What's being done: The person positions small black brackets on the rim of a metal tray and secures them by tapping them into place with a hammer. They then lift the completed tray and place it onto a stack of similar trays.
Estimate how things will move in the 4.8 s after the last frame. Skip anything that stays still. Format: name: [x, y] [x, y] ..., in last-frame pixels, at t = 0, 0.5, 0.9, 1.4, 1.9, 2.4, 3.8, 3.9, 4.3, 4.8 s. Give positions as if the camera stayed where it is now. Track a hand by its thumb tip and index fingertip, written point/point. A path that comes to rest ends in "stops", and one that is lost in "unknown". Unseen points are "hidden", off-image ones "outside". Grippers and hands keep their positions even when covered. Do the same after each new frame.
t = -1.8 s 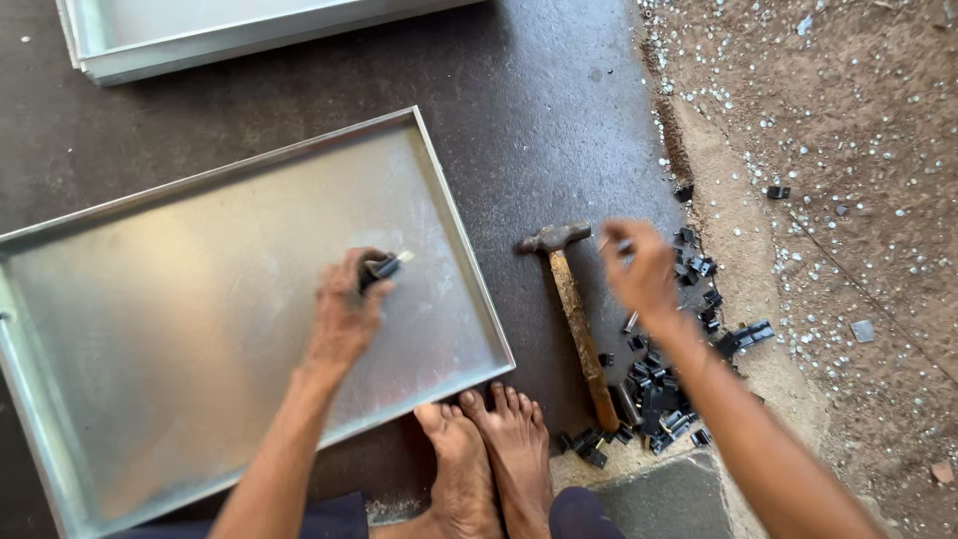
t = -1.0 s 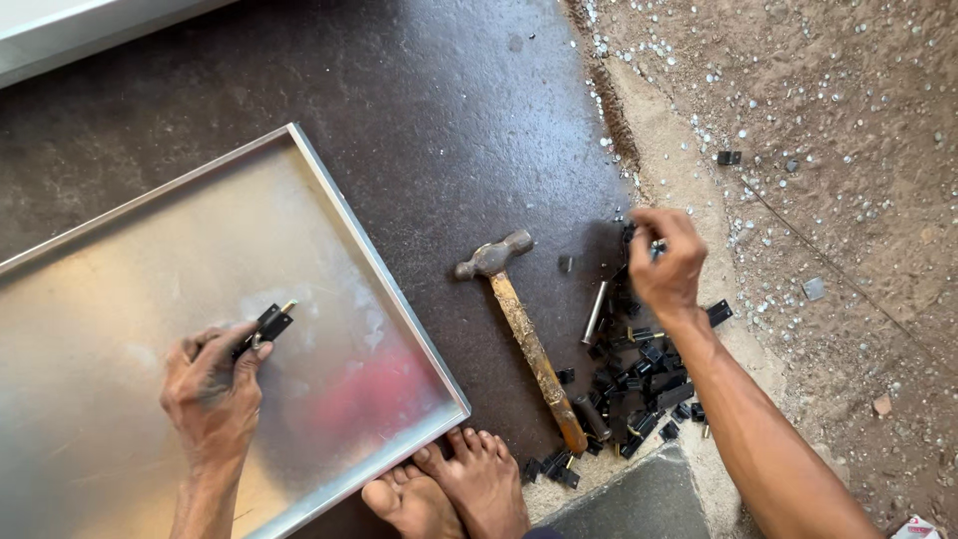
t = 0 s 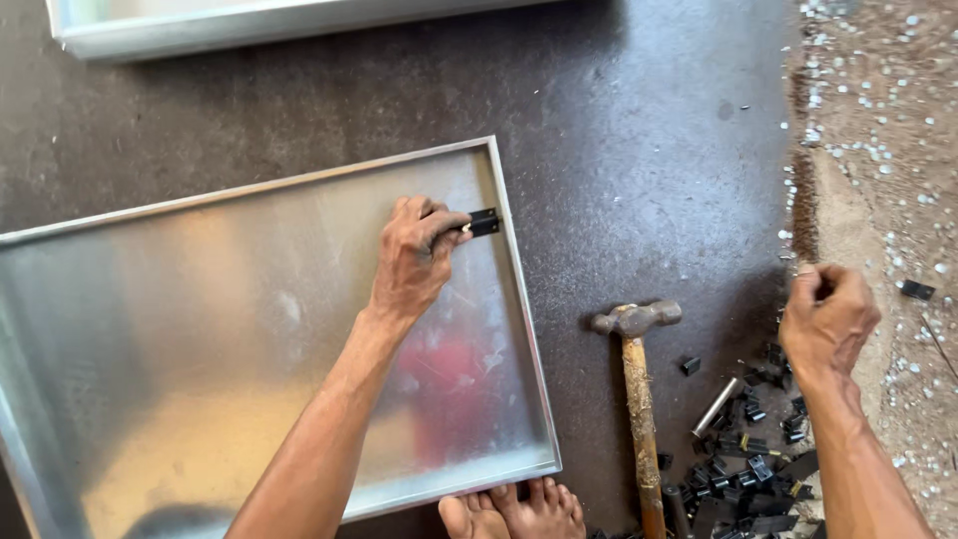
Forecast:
wooden-handled hammer: [641, 416] [641, 416] [641, 416] [641, 416] [664, 379] [580, 267] [667, 348] [648, 354] [674, 310] [713, 268]
black latch bracket with brass pin: [477, 223] [476, 226] [491, 222] [496, 216] [509, 227] [509, 223] stops
thin silver punch: [716, 406] [716, 406] [716, 406] [716, 406] [716, 406] [716, 406] [483, 156] [467, 151] [512, 180] [513, 198]
left hand: [465, 235]/[466, 219] [465, 232]/[464, 217] [478, 235]/[471, 212] [483, 230]/[477, 214] [505, 238]/[480, 228] [499, 231]/[482, 228] [481, 188]/[489, 160] [492, 181]/[492, 152] [512, 193]/[516, 172] [500, 204]/[513, 183]
right hand: [808, 272]/[811, 277] [534, 204]/[526, 193] [515, 233]/[534, 222] [556, 296]/[573, 274] [667, 442]/[665, 431] [604, 336]/[609, 369] [680, 417]/[668, 449] [667, 422]/[659, 456] [704, 396]/[686, 424] [683, 364]/[675, 391]

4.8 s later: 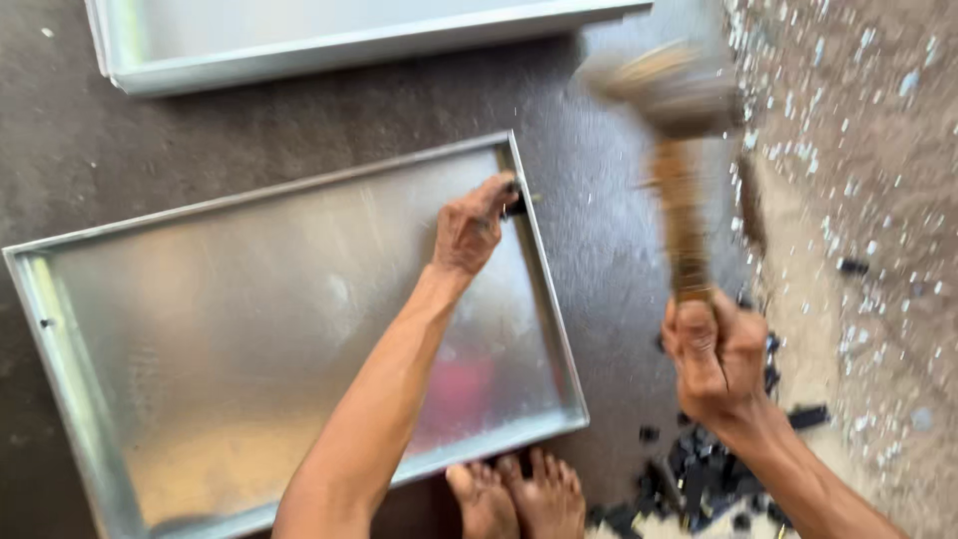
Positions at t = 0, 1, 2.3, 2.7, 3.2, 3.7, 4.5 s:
shallow metal tray: [299, 341] [299, 341] [299, 341] [299, 341] [299, 341] [278, 331] [341, 334]
wooden-handled hammer: [683, 217] [711, 338] [627, 259] [698, 371] [698, 371] [698, 371] [689, 359]
black latch bracket with brass pin: [515, 205] [515, 205] [515, 205] [530, 184] [508, 196] stops
thin silver punch: [512, 189] [637, 290] [607, 315] stops
thick dark steel punch: [666, 482] hidden [499, 141] [628, 320] stops
left hand: [501, 197]/[511, 177] [606, 308]/[614, 284] [503, 151]/[504, 133] [512, 195]/[497, 175] [468, 296]/[454, 293] [346, 423]/[321, 419] [469, 457]/[455, 458]
right hand: [669, 305]/[666, 336] [720, 396]/[711, 434] [643, 311]/[651, 342] [726, 357]/[722, 362] [765, 272]/[770, 268] [543, 235]/[544, 217] [681, 380]/[718, 363]

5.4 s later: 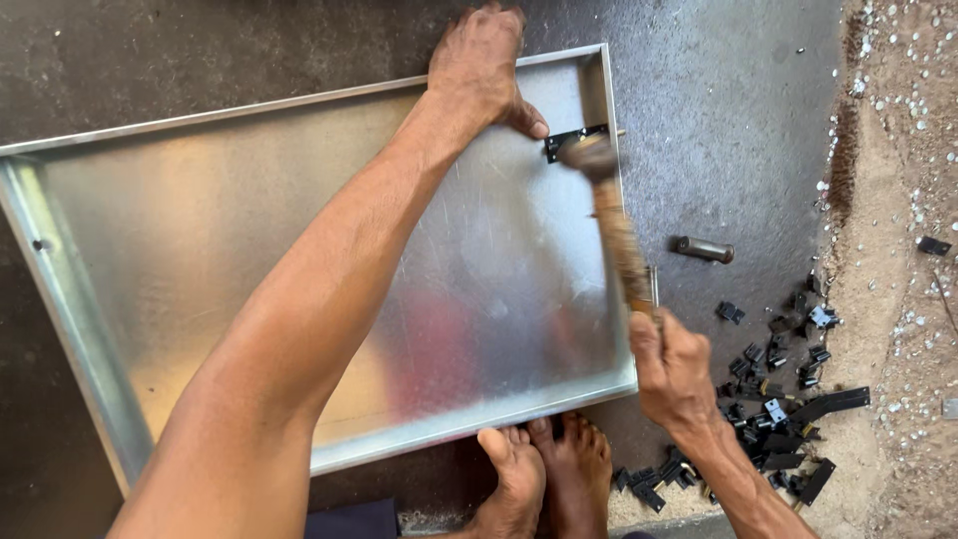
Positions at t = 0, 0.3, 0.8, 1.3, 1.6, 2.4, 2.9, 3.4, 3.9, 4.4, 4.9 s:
shallow metal tray: [344, 269] [344, 266] [334, 272] [337, 273] [335, 275] [319, 246] [280, 234] outside [189, 286] stops
wooden-handled hammer: [621, 247] [644, 254] [616, 249] [722, 215] [623, 245] [705, 251] [654, 220] [649, 253] [645, 282] stops
black latch bracket with brass pin: [572, 142] [572, 142] [572, 142] [572, 142] [572, 142] [562, 102] outside stops
black latch bracket with brass pin: hidden hidden hidden hidden hidden hidden hidden hidden hidden [755, 415] [434, 287]
left hand: [538, 138]/[510, 41] [543, 139]/[502, 57] [543, 136]/[502, 39] [543, 135]/[514, 13] [544, 135]/[512, 10] [560, 91]/[520, 48] [429, 409]/[398, 398] unknown
right hand: [642, 323]/[641, 349] [653, 324]/[651, 359] [648, 320]/[638, 347] [728, 314]/[691, 324] [653, 316]/[636, 347] [712, 311]/[732, 317] [623, 305]/[629, 292] [515, 481]/[581, 415] [596, 399]/[597, 381] [741, 415]/[753, 403] [754, 265]/[767, 257]

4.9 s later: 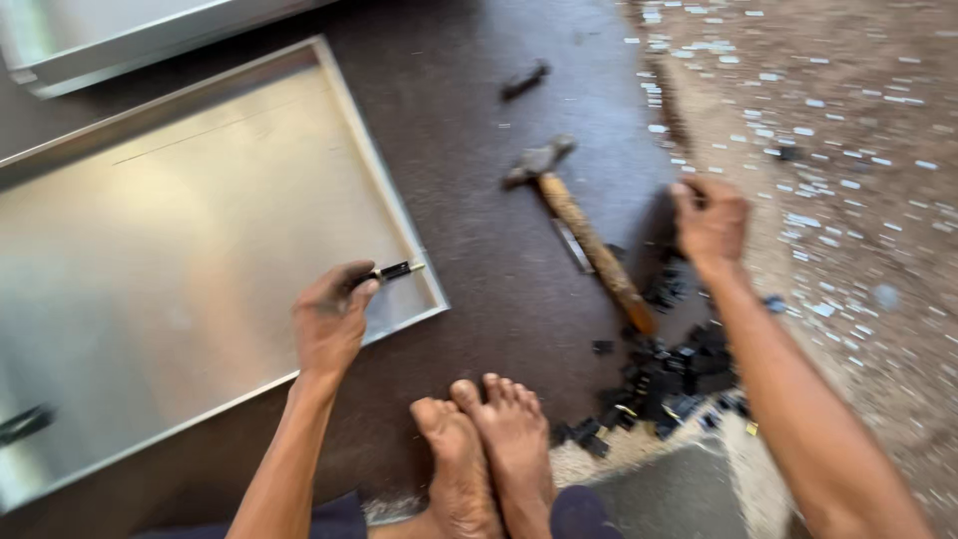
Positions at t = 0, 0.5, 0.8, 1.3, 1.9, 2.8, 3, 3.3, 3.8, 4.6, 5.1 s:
shallow metal tray: [180, 262] [180, 262] [180, 262] [180, 262] [137, 308] stops
wooden-handled hammer: [587, 240] [587, 240] [587, 240] [587, 240] [587, 240] [574, 260] [505, 287] [510, 277] [598, 362] [575, 293] [498, 262]
black latch bracket with brass pin: [391, 273] [363, 272] [352, 278] [365, 269] [385, 258] [400, 264] [405, 259] [406, 263] [392, 256] stops
thin silver punch: [572, 247] [572, 247] [572, 247] [572, 247] [572, 247] [572, 247] [572, 247] [572, 247] [572, 247] [412, 217] [411, 215]
left hand: [386, 285]/[377, 266] [373, 295]/[369, 270] [364, 295]/[357, 261] [386, 285]/[376, 259] [408, 269]/[396, 252] [415, 265]/[410, 260] [421, 263]/[414, 265] [421, 263]/[413, 262] [522, 229]/[546, 198] [410, 221]/[411, 203] [406, 213]/[415, 197]
right hand: [673, 188]/[683, 179] [635, 191]/[635, 187] [503, 246]/[499, 238] [425, 245]/[414, 224] [432, 267]/[446, 262] [579, 313]/[584, 328] [533, 338]/[546, 358] [523, 324]/[539, 345] [616, 409]/[623, 433] [606, 337]/[616, 376] [531, 313]/[553, 337]

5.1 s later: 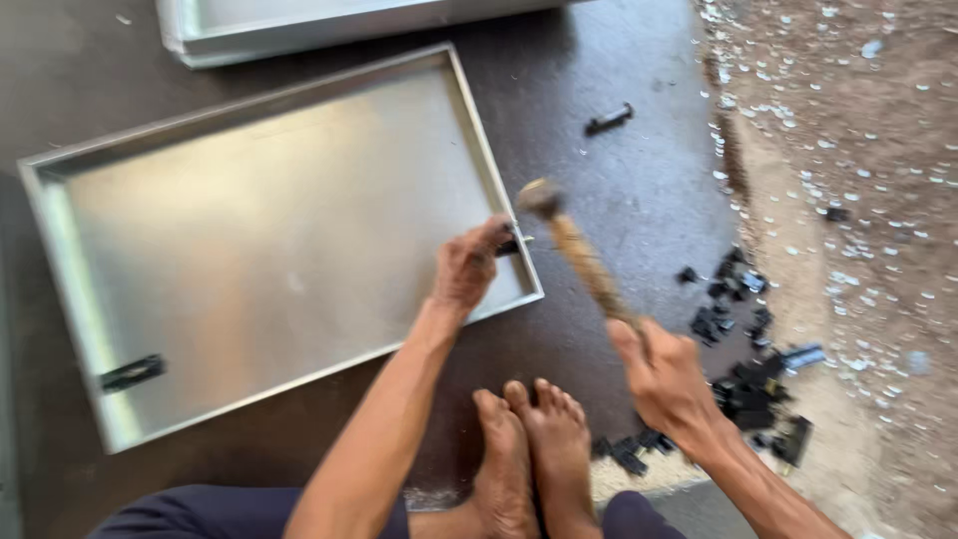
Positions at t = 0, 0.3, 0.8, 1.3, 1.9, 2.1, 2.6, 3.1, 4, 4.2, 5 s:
shallow metal tray: [284, 247] [284, 247] [284, 247] [284, 247] [284, 247] [284, 247] [284, 247] [318, 230] [267, 260] [284, 279] [286, 269]
wooden-handled hammer: [591, 274] [629, 278] [659, 338] [639, 322] [645, 266] [826, 314] [670, 370] [645, 344] [645, 344] [645, 344] [569, 321]
thin silver punch: [501, 226] [502, 211] [641, 417] [641, 417] [641, 417] [641, 417] [641, 417] [641, 417] hidden hidden hidden
thick dark steel punch: [608, 120] [608, 120] [623, 113] [508, 230] [507, 236] [515, 231] [575, 334] [634, 436] [634, 436] [634, 436] hidden
left hand: [501, 223]/[514, 209] [519, 222]/[520, 214] [625, 125]/[617, 113] [508, 241]/[513, 218] [510, 241]/[514, 221] [506, 240]/[513, 221] [520, 266]/[506, 247] [524, 331]/[485, 248] [459, 308]/[439, 299] [475, 337]/[460, 327] [482, 334]/[473, 329]
right hand: [619, 322]/[628, 350] [646, 327]/[661, 362] [666, 392]/[662, 421] [666, 372]/[670, 409] [679, 339]/[673, 353] [671, 337]/[651, 336] [690, 381]/[694, 384] [716, 190]/[723, 186] [497, 276]/[499, 265] [584, 349]/[601, 314] [598, 377]/[603, 400]

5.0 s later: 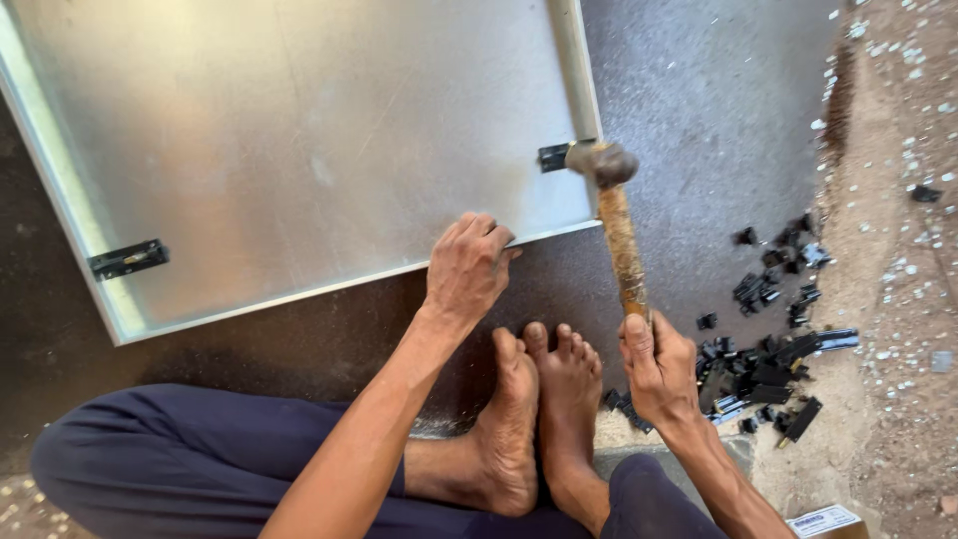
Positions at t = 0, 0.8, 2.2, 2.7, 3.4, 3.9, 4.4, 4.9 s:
shallow metal tray: [307, 127] [308, 135] [277, 104] [277, 104] [263, 171] hidden hidden hidden
wooden-handled hammer: [624, 255] [633, 251] [598, 266] [637, 268] hidden hidden hidden hidden
black latch bracket with brass pin: [558, 156] [558, 156] [558, 156] [532, 117] outside hidden hidden hidden
left hand: [515, 250]/[506, 242] [518, 249]/[508, 240] [535, 125]/[524, 105] [528, 112]/[496, 101] [274, 397]/[254, 342] unknown
right hand: [633, 319]/[627, 342] [634, 312]/[633, 337] [631, 327]/[621, 332] [620, 301]/[644, 276] [232, 278]/[188, 208] unknown

